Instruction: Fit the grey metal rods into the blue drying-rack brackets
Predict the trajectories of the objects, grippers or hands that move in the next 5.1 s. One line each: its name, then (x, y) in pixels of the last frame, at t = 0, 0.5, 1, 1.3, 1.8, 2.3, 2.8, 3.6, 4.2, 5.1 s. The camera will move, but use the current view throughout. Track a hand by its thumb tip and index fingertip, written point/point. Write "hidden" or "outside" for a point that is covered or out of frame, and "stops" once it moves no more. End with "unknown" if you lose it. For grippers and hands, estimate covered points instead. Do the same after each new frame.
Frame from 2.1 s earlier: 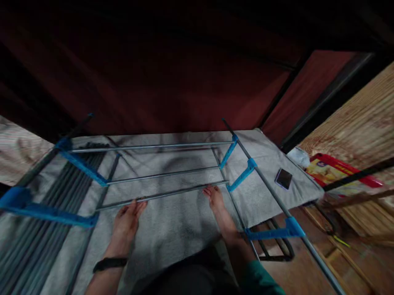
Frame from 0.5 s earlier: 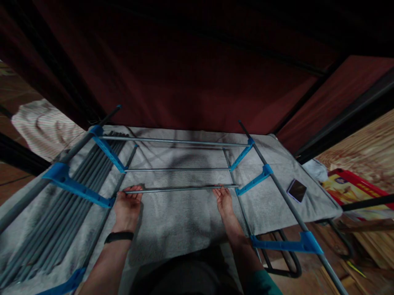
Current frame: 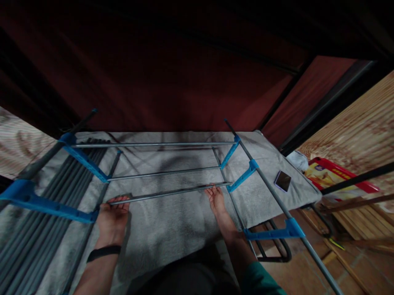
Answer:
grey metal rod: (174, 193) (170, 191) (162, 187) (148, 180) (114, 170) (121, 136) (182, 161) (164, 202) (169, 200) (171, 190)
left hand: (109, 205)/(111, 202) (132, 199)/(132, 197) (147, 187)/(147, 186) (137, 182)/(136, 178) (166, 184)/(164, 179) (163, 182)/(164, 171) (163, 190)/(165, 182) (162, 207)/(164, 203) (151, 210)/(156, 206) (129, 199)/(119, 193)
right hand: (212, 185)/(214, 188) (212, 185)/(212, 188) (216, 185)/(216, 186) (215, 187)/(218, 187) (200, 195)/(201, 194) (195, 196)/(193, 199) (195, 198)/(193, 198) (207, 178)/(207, 176) (210, 181)/(212, 184) (212, 184)/(214, 188)

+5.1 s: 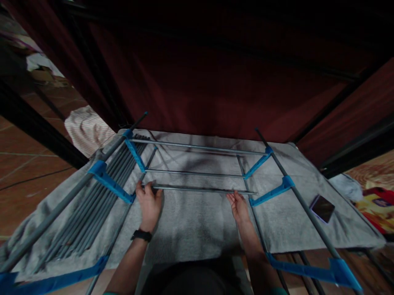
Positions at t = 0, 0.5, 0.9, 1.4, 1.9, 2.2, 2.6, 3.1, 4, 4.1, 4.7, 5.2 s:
left hand: (161, 189)/(154, 182) (156, 188)/(144, 183) (156, 187)/(152, 189) (157, 185)/(151, 189) (158, 187)/(154, 190) (157, 186)/(152, 190) (157, 188)/(152, 189) (156, 188)/(152, 191) (154, 188)/(154, 187) (154, 188)/(154, 187) (155, 187)/(154, 187) (155, 188)/(151, 191)
right hand: (235, 192)/(237, 197) (235, 192)/(236, 195) (234, 193)/(235, 195) (236, 191)/(236, 195) (234, 193)/(236, 197) (234, 195)/(236, 197) (236, 192)/(238, 194) (236, 192)/(238, 192) (241, 185)/(242, 187) (240, 186)/(243, 188) (239, 187)/(242, 192) (239, 191)/(241, 191)

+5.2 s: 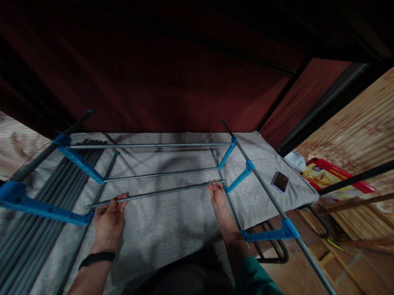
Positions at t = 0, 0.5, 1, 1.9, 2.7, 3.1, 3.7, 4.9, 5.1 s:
grey metal rod: (164, 193) (164, 193) (165, 192) (166, 192) (165, 191) (164, 191) (165, 191) (172, 184) (178, 182)
left hand: (118, 200)/(112, 205) (116, 203)/(114, 200) (108, 202)/(112, 197) (118, 198)/(121, 195) (120, 199)/(118, 198) (120, 198)/(118, 198) (118, 196)/(118, 198) (134, 198)/(134, 194) (137, 197)/(136, 193)
right hand: (213, 183)/(215, 183) (214, 183)/(216, 183) (215, 185)/(216, 184) (215, 185)/(216, 184) (215, 183)/(214, 183) (217, 182)/(216, 185) (217, 182)/(215, 183) (198, 178)/(197, 176) (194, 179)/(194, 176)

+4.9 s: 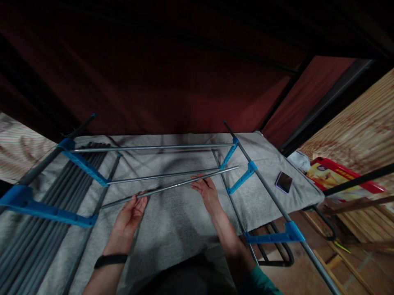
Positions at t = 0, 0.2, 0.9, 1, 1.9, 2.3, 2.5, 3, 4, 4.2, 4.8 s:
grey metal rod: (174, 186) (180, 184) (208, 174) (209, 172) (221, 160) (226, 133) (210, 121) (127, 150) (152, 189) (156, 189) (159, 190)
left hand: (136, 200)/(136, 196) (140, 199)/(139, 195) (142, 207)/(142, 202) (146, 206)/(146, 202) (170, 207)/(170, 215) (171, 206)/(172, 206) (168, 201)/(169, 199) (163, 190)/(164, 186) (162, 187)/(161, 187) (161, 188)/(159, 188) (157, 191)/(153, 191)
right hand: (200, 180)/(199, 178) (196, 181)/(196, 178) (214, 171)/(213, 168) (209, 174)/(209, 169) (190, 188)/(189, 181) (194, 186)/(192, 177) (196, 187)/(192, 178) (203, 192)/(193, 183) (202, 192)/(198, 189) (204, 192)/(199, 189) (206, 192)/(206, 191)

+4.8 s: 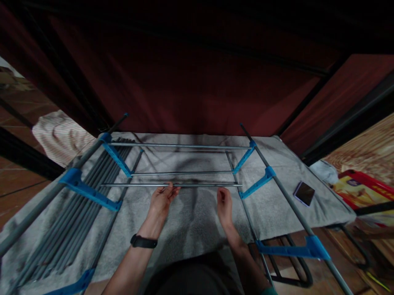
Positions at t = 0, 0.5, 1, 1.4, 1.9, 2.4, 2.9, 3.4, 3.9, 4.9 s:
grey metal rod: (175, 185) (175, 189) (178, 190) (179, 191) (181, 191) (183, 191) (185, 191) (185, 191) (183, 191) (178, 189)
left hand: (174, 185)/(171, 185) (171, 191)/(169, 189) (158, 192)/(159, 191) (156, 192)/(156, 193) (151, 193)/(153, 192) (152, 193)/(155, 193) (138, 193)/(143, 192) (138, 194)/(143, 191) (147, 192)/(150, 191) (154, 192)/(152, 192)
right hand: (219, 193)/(219, 191) (223, 189)/(225, 194) (224, 189)/(226, 192) (225, 189)/(227, 193) (228, 188)/(228, 191) (224, 190)/(227, 194) (226, 190)/(227, 190) stops

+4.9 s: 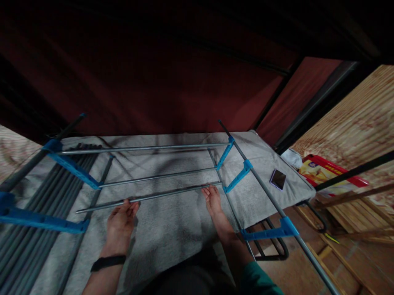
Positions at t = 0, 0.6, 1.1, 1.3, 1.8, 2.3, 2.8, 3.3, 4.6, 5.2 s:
grey metal rod: (159, 195) (157, 195) (156, 196) (157, 195) (157, 196) (155, 197) (153, 198) stops
left hand: (131, 203)/(128, 204) (137, 203)/(132, 204) (137, 203)/(132, 205) (137, 203)/(131, 206) (137, 204)/(133, 205) (137, 204)/(131, 206) (136, 204)/(133, 205) stops

